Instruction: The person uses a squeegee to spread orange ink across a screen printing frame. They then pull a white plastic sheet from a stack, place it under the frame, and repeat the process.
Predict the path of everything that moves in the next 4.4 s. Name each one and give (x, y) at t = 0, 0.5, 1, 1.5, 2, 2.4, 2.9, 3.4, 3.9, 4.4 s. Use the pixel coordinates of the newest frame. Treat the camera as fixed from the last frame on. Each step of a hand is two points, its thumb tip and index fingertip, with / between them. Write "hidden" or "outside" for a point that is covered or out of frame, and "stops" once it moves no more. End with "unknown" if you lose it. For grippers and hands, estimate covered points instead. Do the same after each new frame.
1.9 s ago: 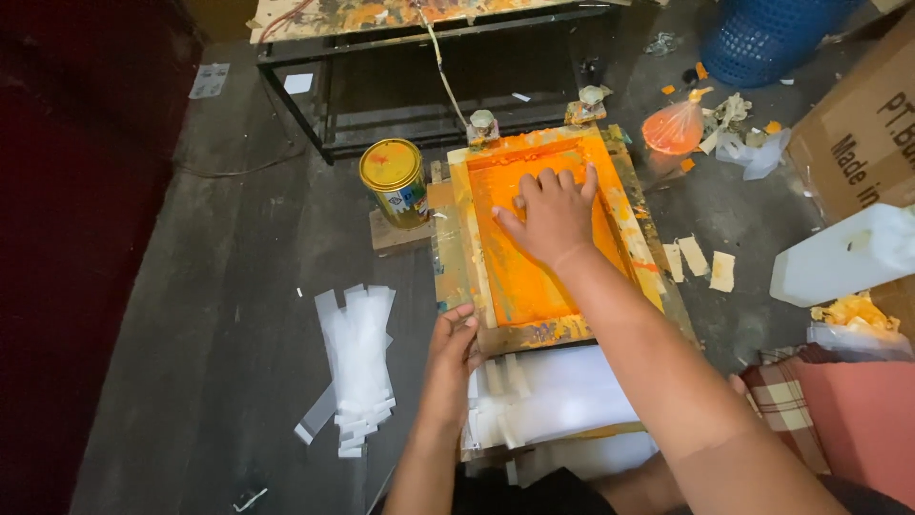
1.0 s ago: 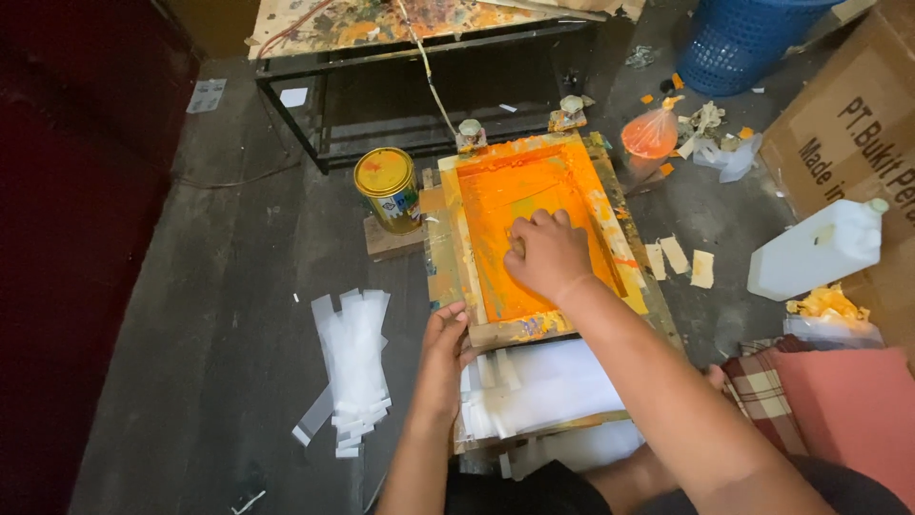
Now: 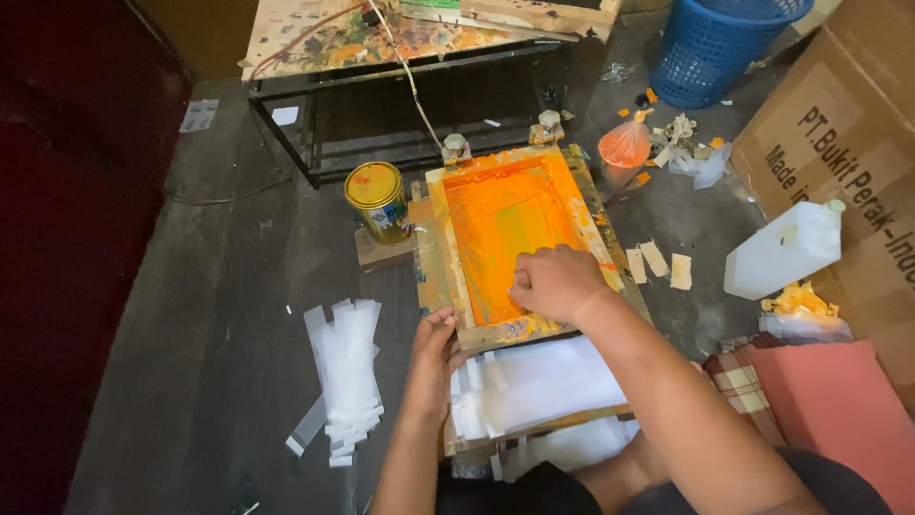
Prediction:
wooden squeegee: (546, 280) (508, 186) (505, 215) (529, 261) (543, 287) (537, 275) (506, 188) (506, 234) (521, 262) (547, 298)
right hand: (514, 281)/(532, 292) (476, 189)/(488, 190) (476, 214)/(487, 213) (493, 268)/(505, 265) (508, 298)/(523, 303) (504, 285)/(519, 282) (477, 197)/(493, 187) (474, 243)/(487, 233) (487, 272)/(499, 267) (508, 309)/(529, 311)

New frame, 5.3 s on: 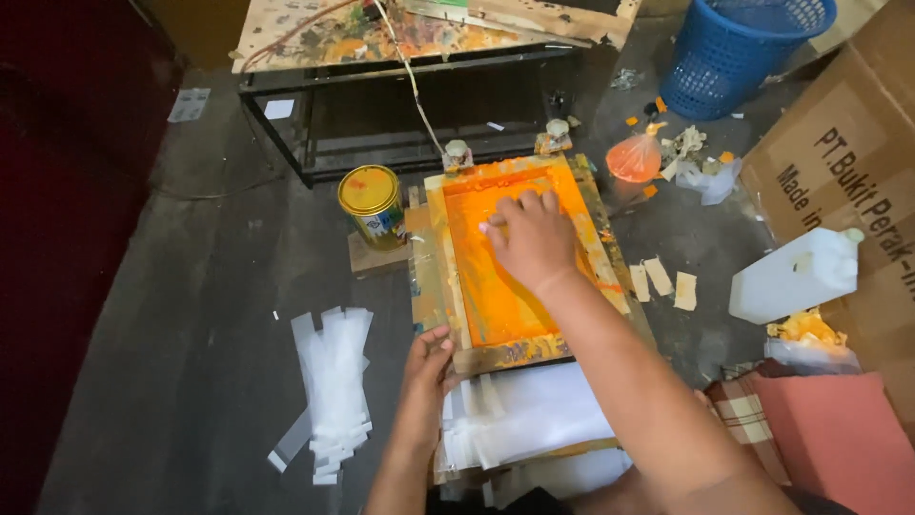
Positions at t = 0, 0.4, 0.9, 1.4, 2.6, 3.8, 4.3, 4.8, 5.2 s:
wooden squeegee: (520, 220) (518, 242) (532, 278) (548, 310) (516, 237) (568, 322) (601, 311) (624, 293) (624, 296)
right hand: (487, 226)/(500, 222) (480, 248)/(502, 241) (494, 285)/(512, 274) (502, 318)/(529, 320) (480, 241)/(496, 239) (522, 327)/(550, 334) (595, 320)/(591, 305) (614, 313)/(614, 277) (614, 335)/(603, 299)

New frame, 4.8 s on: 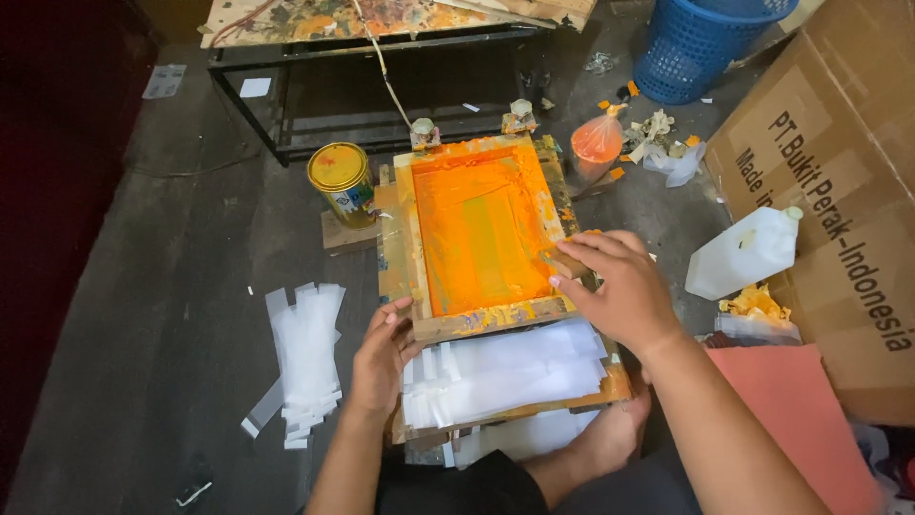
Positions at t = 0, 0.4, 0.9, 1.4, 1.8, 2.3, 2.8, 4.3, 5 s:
wooden squeegee: (569, 262) (571, 266) (571, 280) (572, 278) (572, 268) (579, 241) (584, 223) stops
orange-inked screen printing frame: (482, 235) (483, 236) (485, 236) (484, 236) (483, 231) (483, 219) (485, 211) (493, 200) (490, 204)
left hand: (391, 314)/(409, 300) (390, 314)/(411, 301) (391, 315)/(412, 301) (382, 318)/(409, 306) (358, 319)/(396, 308) (296, 333)/(372, 314) (290, 339)/(368, 313) (512, 324)/(509, 271) (471, 345)/(494, 309)
right hand: (559, 281)/(561, 248) (560, 302)/(553, 269) (581, 319)/(561, 285) (583, 323)/(564, 284) (581, 319)/(565, 274) (577, 303)/(569, 242) (587, 274)/(576, 229) (591, 261)/(575, 214) (597, 264)/(576, 219)

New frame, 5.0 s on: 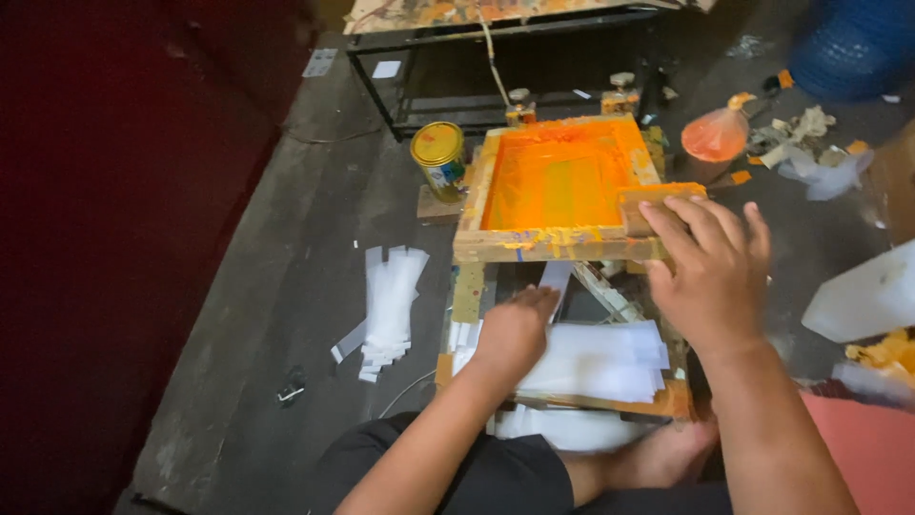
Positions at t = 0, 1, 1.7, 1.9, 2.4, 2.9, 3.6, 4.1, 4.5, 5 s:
translucent white plastic strip: (555, 282) (305, 264) (398, 283) (396, 287) (397, 282) hidden hidden hidden hidden hidden
left hand: (526, 322)/(556, 292) (339, 299)/(325, 284) (394, 337)/(402, 305) (404, 344)/(404, 313) (400, 327)/(412, 295) (510, 351)/(515, 311) (512, 358)/(524, 325) (513, 366)/(530, 334) (514, 367)/(529, 336) (511, 361)/(516, 352)

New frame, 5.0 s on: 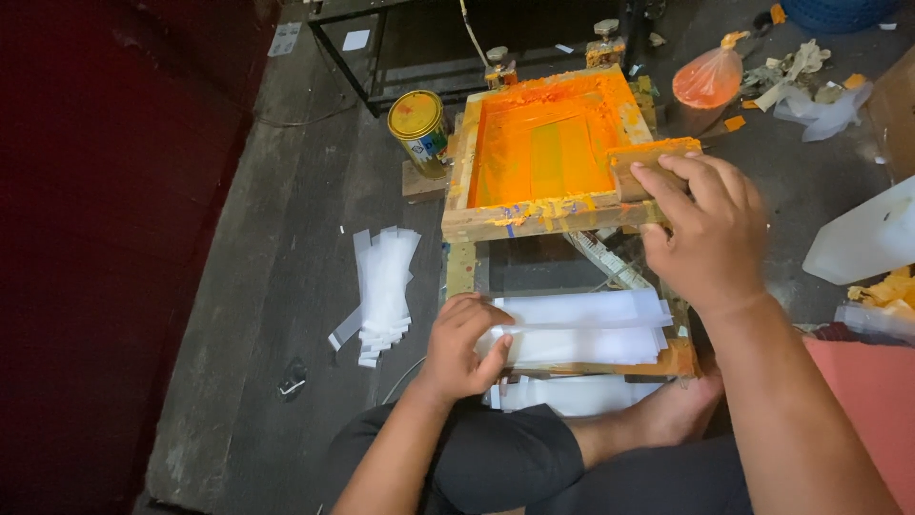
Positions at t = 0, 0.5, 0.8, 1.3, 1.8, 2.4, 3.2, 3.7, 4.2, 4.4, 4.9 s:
wooden squeegee: (653, 167) (655, 166) (655, 166) (658, 163) (655, 164) (655, 160) (655, 165) (651, 180) (648, 203) (639, 224) (634, 228)
orange-inked screen printing frame: (545, 150) (545, 150) (547, 149) (554, 150) (553, 147) (551, 146) (548, 150) (537, 161) (533, 170) (536, 178) (535, 182)
translucent white plastic strip: (579, 318) (543, 285) (544, 282) (569, 274) (548, 253) (553, 246) (553, 255) (553, 255) hidden hidden hidden
left hand: (507, 336)/(511, 326) (482, 301)/(493, 306) (482, 299)/(489, 285) (516, 307)/(520, 287) (547, 286)/(543, 255) (561, 274)/(545, 254) (409, 250)/(424, 231) (423, 252)/(451, 226) (423, 254)/(453, 232) (445, 257)/(461, 239) (459, 260)/(465, 242)
right hand: (659, 221)/(639, 169) (659, 220)/(641, 167) (661, 222)/(639, 166) (650, 218)/(640, 171) (650, 219)/(638, 172) (650, 213)/(637, 164) (654, 220)/(638, 171) (662, 233)/(635, 183) (637, 266)/(629, 205) (630, 273)/(623, 225) (626, 258)/(623, 225)

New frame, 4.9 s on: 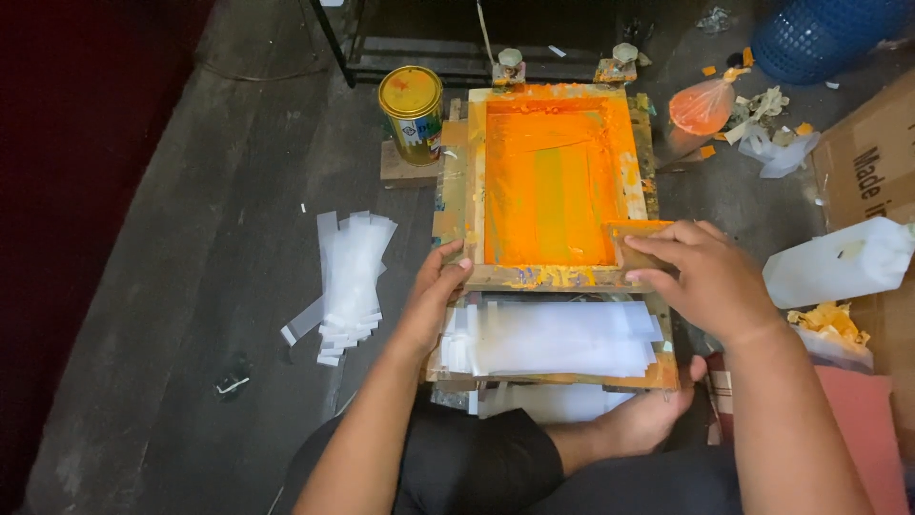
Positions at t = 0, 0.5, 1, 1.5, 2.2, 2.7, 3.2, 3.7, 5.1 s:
wooden squeegee: (643, 246) (639, 218) (609, 167) (562, 147) (564, 164) (578, 248) (586, 158) (558, 148) (580, 412)
left hand: (467, 263)/(466, 242) (474, 252)/(466, 247) (442, 232)/(462, 242) (429, 226)/(458, 240) stops
right hand: (634, 275)/(630, 241) (653, 227)/(643, 209) (624, 172)/(604, 158) (543, 154)/(545, 147) (538, 163)/(548, 167) (545, 246)/(560, 256) (550, 152)/(570, 173) (525, 151)/(545, 157) (529, 272)/(549, 269)

